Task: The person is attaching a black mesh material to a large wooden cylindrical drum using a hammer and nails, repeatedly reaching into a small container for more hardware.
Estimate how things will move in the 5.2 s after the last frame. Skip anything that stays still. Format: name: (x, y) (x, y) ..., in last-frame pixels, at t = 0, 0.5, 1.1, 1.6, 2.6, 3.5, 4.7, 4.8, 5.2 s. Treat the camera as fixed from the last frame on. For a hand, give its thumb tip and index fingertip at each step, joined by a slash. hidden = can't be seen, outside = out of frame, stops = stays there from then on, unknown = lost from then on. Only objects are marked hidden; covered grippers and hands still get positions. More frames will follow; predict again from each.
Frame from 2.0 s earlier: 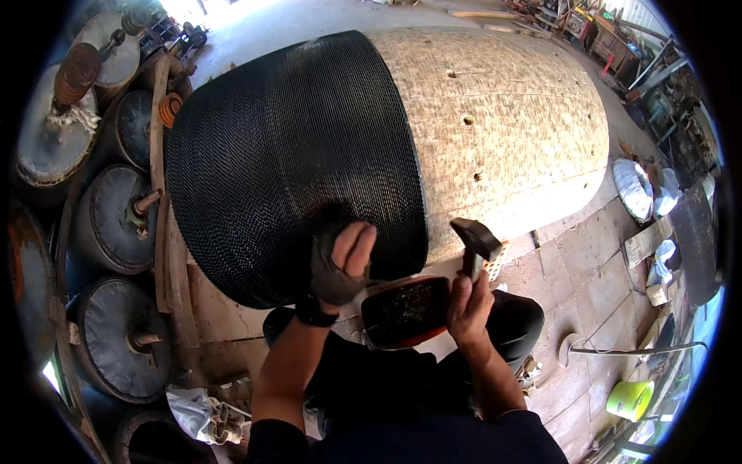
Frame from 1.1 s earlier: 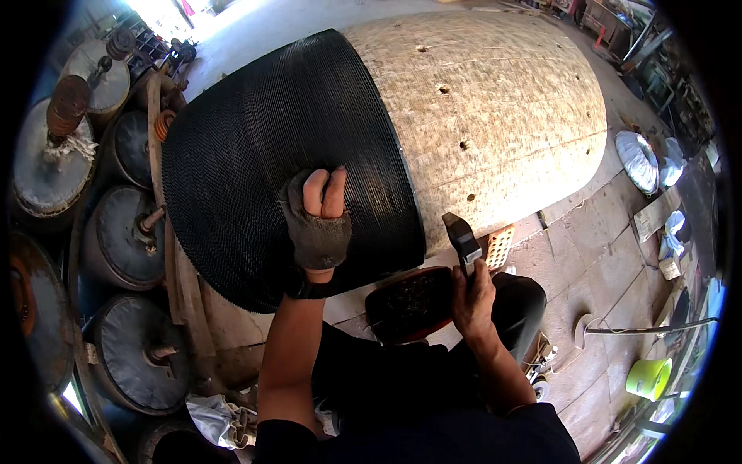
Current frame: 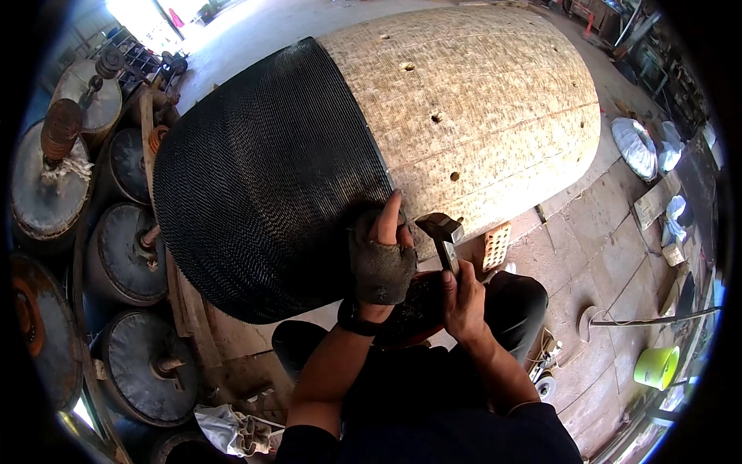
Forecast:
hammer: (444, 238) (454, 246) (484, 254) (442, 229) (513, 275) (458, 251) (457, 266) stops
large wooden drum partly wrapped in black mesh: (378, 154) (378, 154) (378, 154) (378, 154) (378, 154) (377, 158) (391, 181) (391, 182) (395, 189)
left hand: (401, 230)/(398, 194) (410, 225)/(391, 183) (427, 316)/(424, 299) (432, 326)/(428, 320) (372, 267)/(377, 256) (335, 215)/(340, 199) (320, 200)/(324, 183) (321, 200)/(324, 182) (421, 266)/(423, 252)
right hand: (444, 274)/(451, 263) (448, 274)/(453, 265) (460, 277)/(461, 271) (454, 271)/(458, 269) (467, 280)/(468, 276) (454, 287)/(459, 280) (455, 297)/(464, 290) (456, 299)/(465, 292) (459, 303)/(465, 298)

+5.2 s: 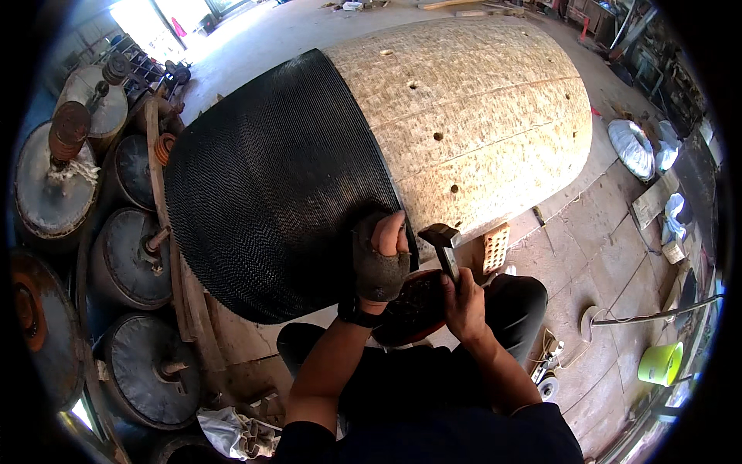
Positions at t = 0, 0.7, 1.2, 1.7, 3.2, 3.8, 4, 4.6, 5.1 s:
hammer: (443, 245) (438, 232) (441, 231) (476, 253) (449, 232) (475, 237) (461, 235) (464, 247) (512, 271)
left hand: (401, 230)/(401, 212) (410, 218)/(398, 188) (412, 220)/(393, 184) (410, 261)/(395, 225) (421, 226)/(413, 221) (442, 247)/(425, 225) (447, 313)/(443, 292) (454, 335)/(451, 327) (457, 328)/(451, 307)
right hand: (445, 277)/(451, 274) (442, 266)/(449, 255) (450, 266)/(453, 260) (459, 274)/(463, 263) (455, 268)/(459, 263) (479, 271)/(477, 273) (473, 271)/(473, 271) (478, 282)/(481, 278) (504, 304)/(499, 306)

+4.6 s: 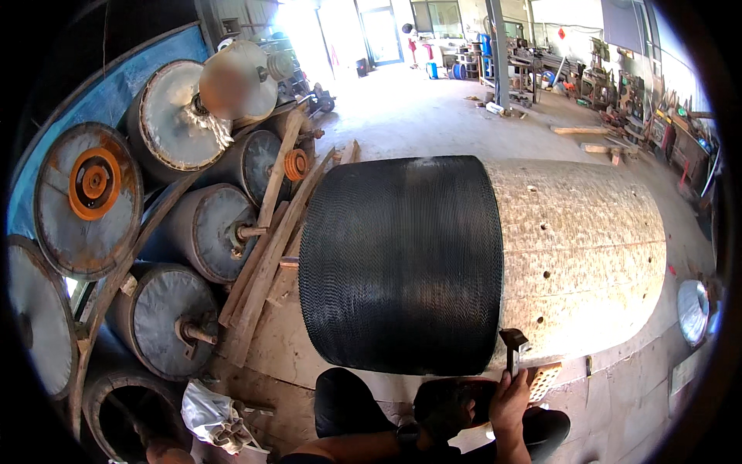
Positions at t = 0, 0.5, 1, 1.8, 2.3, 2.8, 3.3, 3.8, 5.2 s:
hammer: (512, 347) (537, 374) (521, 359) (547, 384) (540, 366) (533, 352) (539, 357) (524, 354) (551, 384)
large wooden drum partly wrapped in black mesh: (486, 262) (486, 262) (496, 275) stops
left hand: (471, 412)/(472, 406) (482, 399)/(486, 382) (469, 313)/(477, 304) (469, 301)/(486, 285) stops
right hand: (511, 375)/(513, 374) (521, 395)/(516, 396) (508, 387)/(514, 388) (524, 401)/(522, 399) (520, 385)/(520, 384) (520, 381)/(525, 384) (522, 386)/(525, 383) (514, 385)/(518, 383) (521, 391)/(523, 391)

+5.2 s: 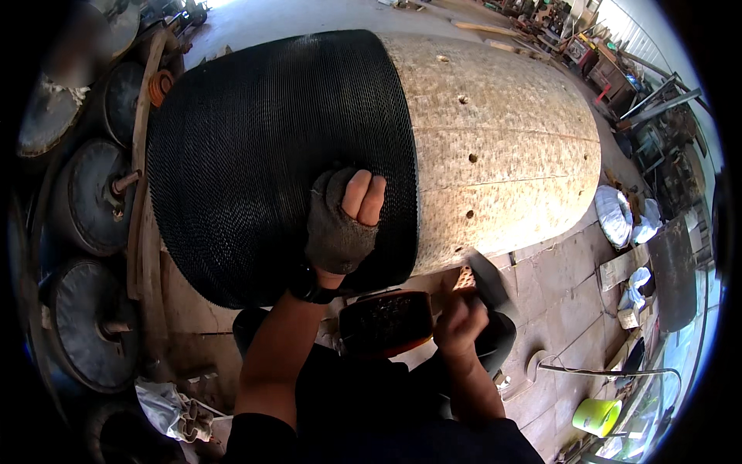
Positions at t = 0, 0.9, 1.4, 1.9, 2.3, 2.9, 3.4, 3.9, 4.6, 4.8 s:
hammer: (485, 284) (476, 277) (438, 260) (437, 278) (428, 274) (442, 278) (445, 278) (440, 280) (458, 294) (446, 287)
large wooden drum partly wrapped in black mesh: (392, 160) (388, 156) (403, 185) (412, 207) stops
left hand: (371, 196)/(383, 180) (374, 196)/(386, 174) (359, 185)/(371, 164) (406, 270)/(422, 253) (410, 273)/(421, 244) (419, 269)/(425, 233) (425, 270)/(426, 234) (416, 317)/(420, 287) (401, 346)/(397, 338) (415, 343)/(408, 329)
right hand: (451, 295)/(454, 293) (452, 296)/(449, 290) (433, 286)/(439, 285) (431, 309)/(434, 312) (428, 310)/(432, 314) (439, 311)/(439, 316) (443, 311)/(447, 315) (441, 313)/(443, 316) (449, 322)/(451, 322) (445, 320)/(447, 319)

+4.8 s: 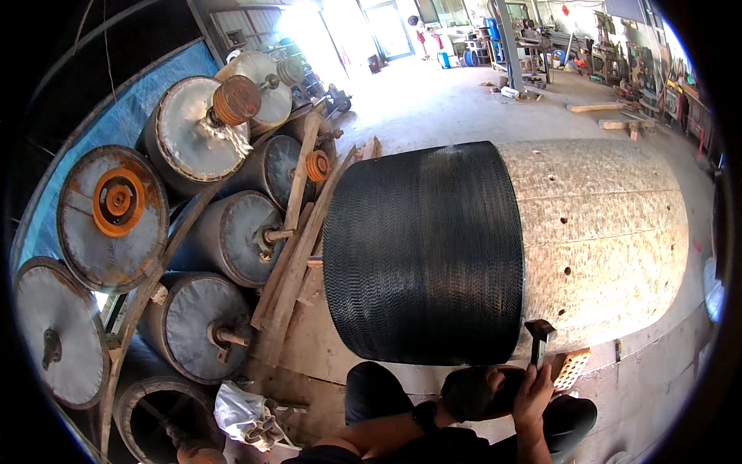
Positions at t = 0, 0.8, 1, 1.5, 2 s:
hammer: (538, 339) (536, 341) (563, 375) (541, 338) (545, 330)
large wooden drum partly wrapped in black mesh: (507, 249) (507, 249) (513, 256) (510, 263) (508, 266)
left hand: (501, 389)/(498, 376) (489, 341)/(498, 332) (486, 294)/(496, 284) (492, 288)/(499, 275) (491, 285)/(504, 269)
right hand: (531, 369)/(534, 370) (528, 369)/(532, 373) (538, 384)/(535, 378) (531, 370)/(535, 370) (531, 358)/(517, 374)

